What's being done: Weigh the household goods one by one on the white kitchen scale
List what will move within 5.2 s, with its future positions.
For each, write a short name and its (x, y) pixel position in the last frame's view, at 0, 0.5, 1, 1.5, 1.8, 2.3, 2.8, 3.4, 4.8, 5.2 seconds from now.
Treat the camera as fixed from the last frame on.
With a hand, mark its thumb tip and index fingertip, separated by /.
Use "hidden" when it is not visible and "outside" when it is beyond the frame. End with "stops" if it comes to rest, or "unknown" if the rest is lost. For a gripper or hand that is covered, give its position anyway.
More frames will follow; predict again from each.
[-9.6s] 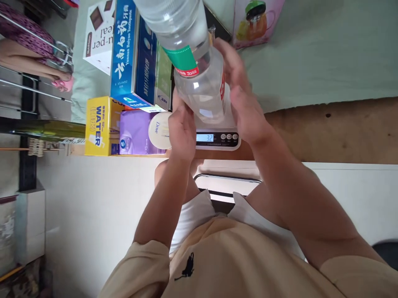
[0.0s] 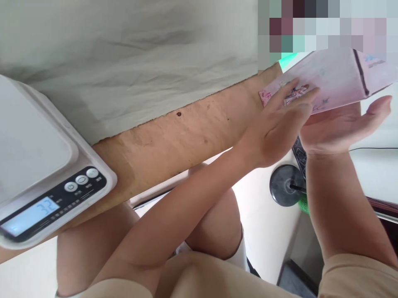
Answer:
pink Wooden Glass box: (333, 79) (338, 70) (264, 112) stops
white kitchen scale: (44, 161) (44, 161) (44, 161) (44, 161) (56, 158) (39, 178) (35, 171) stops
left hand: (297, 102)/(315, 89) (307, 94)/(321, 85) (336, 115)/(340, 102) unknown
right hand: (380, 103)/(326, 80) (386, 93)/(333, 74) outside/(377, 91) (68, 117)/(24, 98) (75, 134)/(34, 119) (71, 161)/(15, 133) outside outside outside outside

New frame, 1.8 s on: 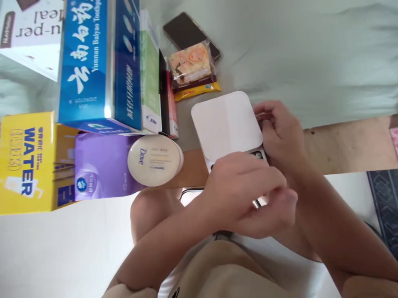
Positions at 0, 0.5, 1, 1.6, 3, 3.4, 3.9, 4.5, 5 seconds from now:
white kitchen scale: (229, 132) (215, 141) (217, 137) stops
pastry in clear wrapper: (191, 64) (191, 64) (191, 64) (212, 63) (220, 129) (220, 129) (233, 131) outside (388, 137)
left hand: (286, 186)/(274, 202) (276, 195)/(255, 201) (224, 126)/(230, 138) (211, 137)/(215, 157) unknown
right hand: (265, 123)/(251, 110) (249, 137)/(239, 115) (222, 86)/(219, 67) (238, 63)/(240, 63) (250, 144)/(251, 132) (241, 145)/(242, 124) (235, 145)/(235, 122) (378, 157)/outside (356, 157)/(368, 144)

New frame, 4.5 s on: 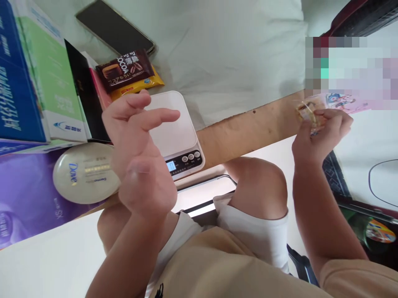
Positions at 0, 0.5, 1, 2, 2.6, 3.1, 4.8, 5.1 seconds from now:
pastry in clear wrapper: (310, 113) (304, 108) (291, 111) stops
brown cocoa biscuit packet: (125, 70) (125, 70) (125, 70) (135, 77) hidden hidden (317, 108) (304, 101)
right hand: (300, 124)/(311, 115) (290, 127)/(295, 116) (282, 118)/(281, 101) (172, 99)/(153, 67) (183, 122)/(176, 98) (178, 136)/(175, 112) (311, 119)/(330, 120) (293, 115)/(304, 107)

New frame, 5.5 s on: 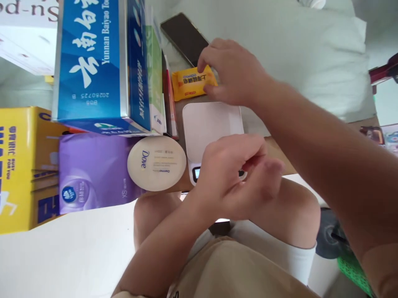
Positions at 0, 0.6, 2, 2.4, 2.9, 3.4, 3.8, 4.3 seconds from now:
yellow soap packet: (193, 82) (203, 76) (259, 134) (259, 134) (259, 134) (237, 133) (262, 126) outside
right hand: (211, 89)/(200, 73) (218, 92)/(206, 62) (256, 136)/(251, 113) (244, 137)/(243, 112) (227, 143)/(230, 113) (221, 143)/(219, 118) (237, 132)/(243, 115) outside

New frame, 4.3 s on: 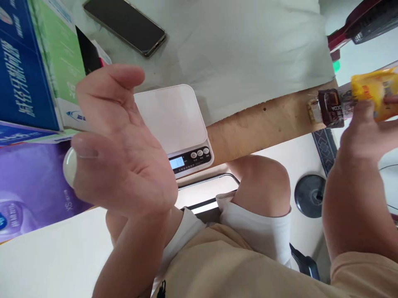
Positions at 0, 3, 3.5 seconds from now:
yellow soap packet: (375, 93) (319, 107) (319, 107)

